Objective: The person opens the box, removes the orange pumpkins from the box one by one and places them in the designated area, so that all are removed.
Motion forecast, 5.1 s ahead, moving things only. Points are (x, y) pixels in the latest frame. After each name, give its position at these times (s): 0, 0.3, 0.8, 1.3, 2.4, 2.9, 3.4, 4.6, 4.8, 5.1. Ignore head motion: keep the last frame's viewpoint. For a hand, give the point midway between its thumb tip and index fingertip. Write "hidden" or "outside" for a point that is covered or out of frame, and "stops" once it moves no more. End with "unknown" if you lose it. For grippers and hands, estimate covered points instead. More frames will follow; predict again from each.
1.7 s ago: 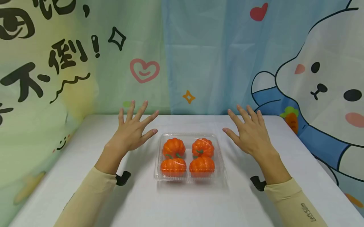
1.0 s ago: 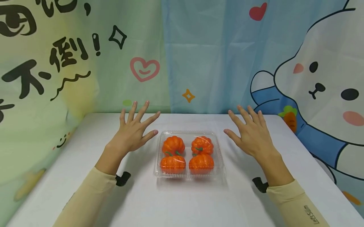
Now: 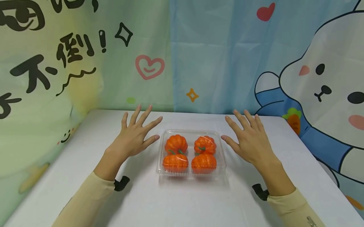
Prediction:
left hand: (166, 127) (166, 131) (165, 134) (163, 140) (160, 152) (160, 159) (160, 161) (161, 166) stops
right hand: (228, 128) (226, 128) (225, 131) (218, 133) (202, 140) (195, 145) (187, 151) (172, 166) (172, 169) (173, 171)

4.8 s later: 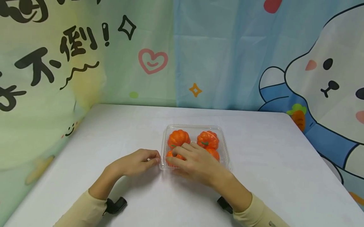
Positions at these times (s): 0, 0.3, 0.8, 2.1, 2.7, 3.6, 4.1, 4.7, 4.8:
right hand: (175, 163) (176, 165) (179, 167) (176, 162) (177, 161) (183, 156) (196, 157) (211, 156) (213, 157)

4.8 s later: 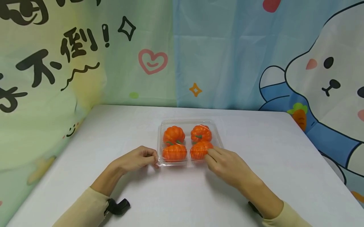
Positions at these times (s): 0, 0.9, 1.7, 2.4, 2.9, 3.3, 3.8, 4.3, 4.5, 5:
right hand: (213, 157) (218, 157) (229, 145) (230, 118) (229, 110) (227, 111) (220, 115) (216, 122) (215, 123) (212, 124)

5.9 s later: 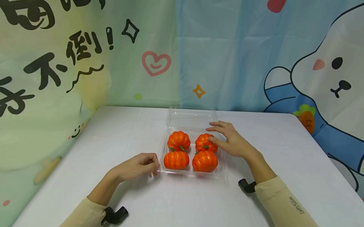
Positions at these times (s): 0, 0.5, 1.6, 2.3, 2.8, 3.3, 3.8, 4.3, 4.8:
small orange pumpkin: (206, 143) (206, 143) (207, 146) (208, 142) (211, 137) (221, 131) (235, 129) (248, 129) (263, 131)
right hand: (211, 134) (210, 140) (212, 147) (213, 143) (216, 139) (227, 133) (240, 131) (254, 130) (268, 133)

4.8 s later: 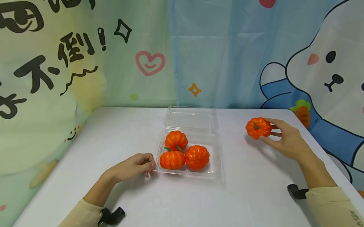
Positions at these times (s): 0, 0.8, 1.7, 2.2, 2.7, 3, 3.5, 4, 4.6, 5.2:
small orange pumpkin: (259, 128) (270, 125) stops
right hand: (264, 129) (277, 124) (278, 124) (280, 123) (277, 118) (272, 116) (260, 117) (247, 122) (236, 128) (222, 135)

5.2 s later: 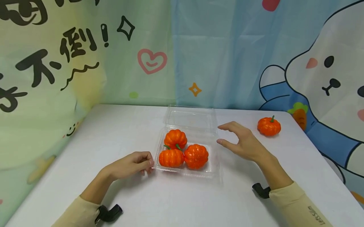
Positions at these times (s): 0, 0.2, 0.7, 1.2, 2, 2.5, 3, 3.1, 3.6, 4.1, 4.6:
small orange pumpkin: (196, 156) (196, 156) (196, 156) (196, 156) (195, 161) (195, 162) (196, 158) (196, 158) (199, 149) (206, 143) (219, 136)
right hand: (222, 135) (218, 137) (211, 141) (208, 142) (204, 153) (201, 159) (202, 156) (202, 157) (206, 149) (213, 145) (225, 139)

